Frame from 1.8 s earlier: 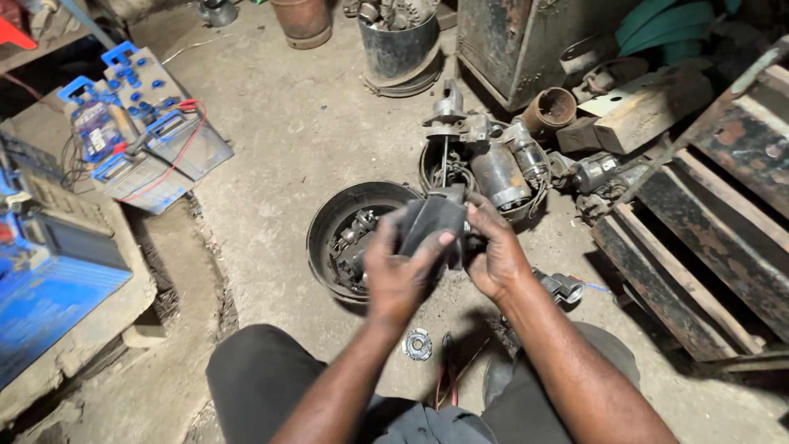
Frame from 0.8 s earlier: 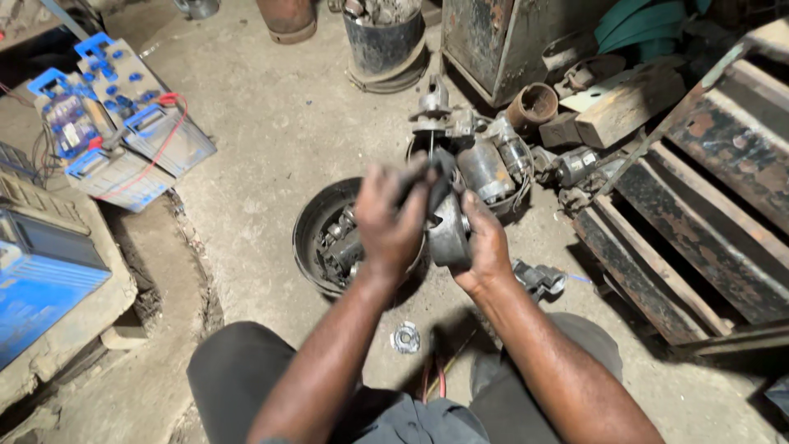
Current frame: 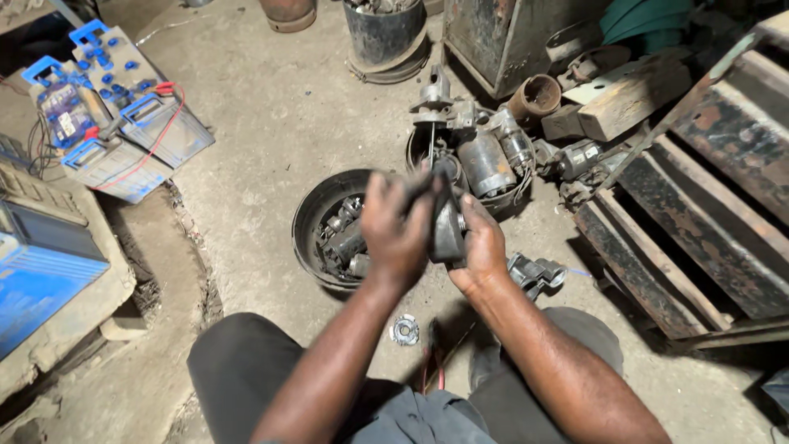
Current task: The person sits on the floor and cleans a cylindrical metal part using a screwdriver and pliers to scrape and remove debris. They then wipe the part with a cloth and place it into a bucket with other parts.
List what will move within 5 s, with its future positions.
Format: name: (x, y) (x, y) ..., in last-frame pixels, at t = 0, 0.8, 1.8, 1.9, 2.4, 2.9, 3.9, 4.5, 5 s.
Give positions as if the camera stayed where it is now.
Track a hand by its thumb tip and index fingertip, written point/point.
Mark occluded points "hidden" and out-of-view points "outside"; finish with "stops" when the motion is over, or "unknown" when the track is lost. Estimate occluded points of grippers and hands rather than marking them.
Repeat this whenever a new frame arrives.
cylindrical metal end cap: (450, 232) (461, 215) (466, 231) (455, 237) (471, 220) (489, 225) (498, 246) (480, 242) (487, 242)
folded dark gray abrasive cloth: (432, 195) (448, 240) (420, 229) (419, 165) (416, 212) (430, 238) (451, 191) (433, 229) (448, 179)
left hand: (428, 211)/(429, 190) (448, 233)/(448, 214) (429, 209)/(417, 200) (424, 177)/(413, 175) (422, 211)/(416, 197) (439, 239)/(426, 210) (452, 222)/(452, 191) (439, 221)/(428, 212) (456, 211)/(448, 196)
right hand: (465, 204)/(450, 195) (480, 187)/(465, 182) (488, 185)/(460, 185) (482, 190)/(462, 190) (492, 186)/(473, 184) (506, 183)/(476, 190) (505, 207)/(483, 202) (500, 201)/(481, 199) (508, 203)/(495, 201)

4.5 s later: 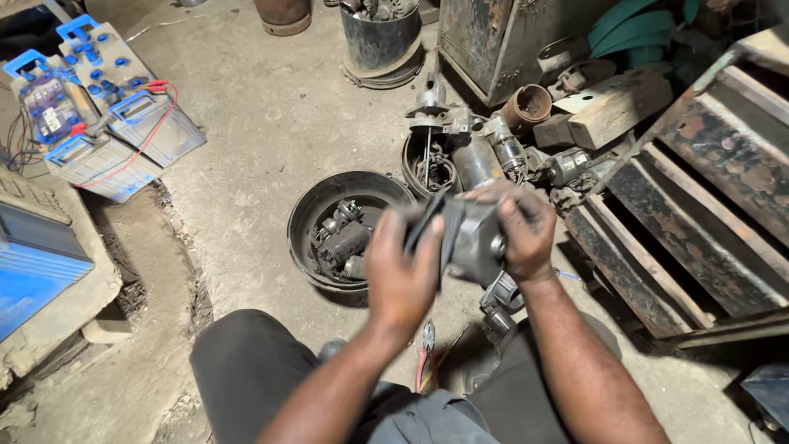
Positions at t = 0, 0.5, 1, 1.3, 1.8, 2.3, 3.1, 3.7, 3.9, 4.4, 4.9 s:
cylindrical metal end cap: (478, 242) (485, 242) (475, 238) (474, 258) (460, 252) (463, 218) (468, 217) (477, 233) (456, 221) (465, 235) (465, 245)
folded dark gray abrasive cloth: (434, 227) (451, 178) (427, 239) (430, 246) (439, 209) (444, 252) (475, 258) (387, 218) (517, 274) (494, 245) (462, 191)
left hand: (441, 219)/(430, 210) (458, 209)/(451, 194) (446, 211)/(436, 205) (442, 222)/(436, 213) (437, 212)/(432, 203) (444, 252)/(438, 233) (447, 264)/(468, 248) (416, 225)/(427, 202) (474, 268)/(498, 260) (477, 255)/(491, 236) (464, 210)/(465, 194)
right hand: (499, 202)/(479, 200) (506, 204)/(494, 202) (502, 202)/(490, 201) (486, 215)/(483, 214) (480, 207)/(467, 199) (498, 181)/(456, 198) (493, 173)/(457, 199) (489, 182)/(462, 204) (473, 190)/(448, 213) (464, 200)/(442, 218) (481, 194)/(458, 195)

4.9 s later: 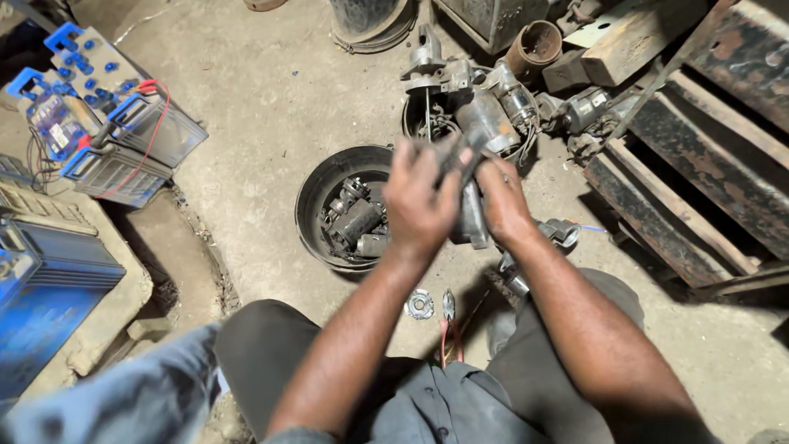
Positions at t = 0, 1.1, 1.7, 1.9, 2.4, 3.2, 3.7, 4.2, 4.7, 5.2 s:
cylindrical metal end cap: (471, 215) (475, 190) (486, 172) (488, 173) (490, 184) (478, 191) (476, 188) (468, 193) (459, 208) (451, 205)
folded dark gray abrasive cloth: (454, 160) (446, 206) (492, 184) (462, 234) (470, 213) (450, 124) (467, 153) (449, 129) (424, 156) (425, 199)
left hand: (459, 180)/(457, 162) (454, 196)/(455, 178) (490, 200)/(483, 184) (466, 242)/(461, 231) (491, 182)/(481, 162) (457, 120)/(443, 116) (458, 143)/(449, 138) (448, 149)/(436, 151) (413, 143)/(406, 142) (421, 183)/(418, 176)
right hand: (481, 158)/(458, 163) (510, 152)/(483, 152) (526, 139)/(498, 140) (529, 136)/(492, 145) (509, 145)/(481, 153) (501, 141)/(470, 153) (508, 151)/(478, 149) (491, 168)/(478, 154) (481, 174)/(475, 158) (455, 182)/(458, 149)

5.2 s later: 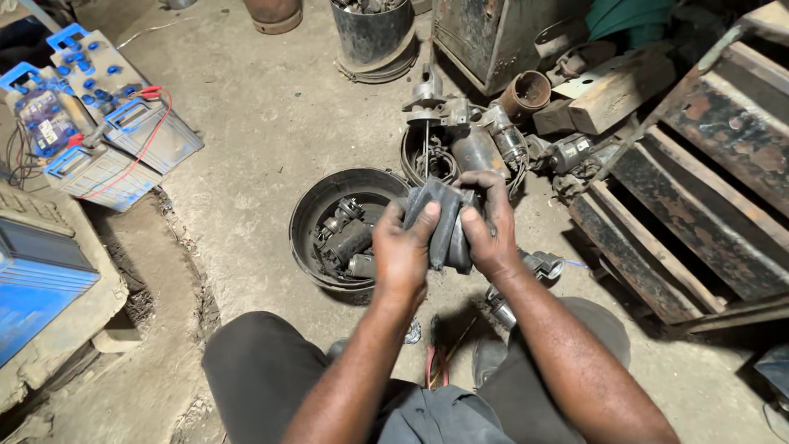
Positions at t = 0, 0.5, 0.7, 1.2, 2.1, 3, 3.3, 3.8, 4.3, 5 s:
cylindrical metal end cap: (461, 229) (465, 214) (460, 218) (467, 222) (480, 212) (466, 196) (470, 217) (458, 232) (447, 237) (453, 240)
folded dark gray abrasive cloth: (435, 222) (451, 250) (452, 228) (439, 178) (464, 244) (454, 217) (437, 214) (432, 234) (427, 183) (417, 241)
left hand: (434, 207)/(430, 200) (462, 246)/(452, 232) (447, 220)/(443, 210) (448, 193)/(440, 187) (475, 221)/(468, 206) (464, 210)/(450, 206) (444, 200)/(435, 195) (434, 212)/(426, 204) (429, 197)/(422, 185) (431, 236)/(426, 212)
right hand: (469, 209)/(471, 179) (499, 182)/(470, 181) (487, 190)/(464, 183) (498, 192)/(467, 194) (506, 183)/(490, 169) (499, 191)/(488, 173) (474, 207)/(475, 177) (456, 238)/(455, 193) (458, 236)/(457, 193) (464, 231)/(454, 202)

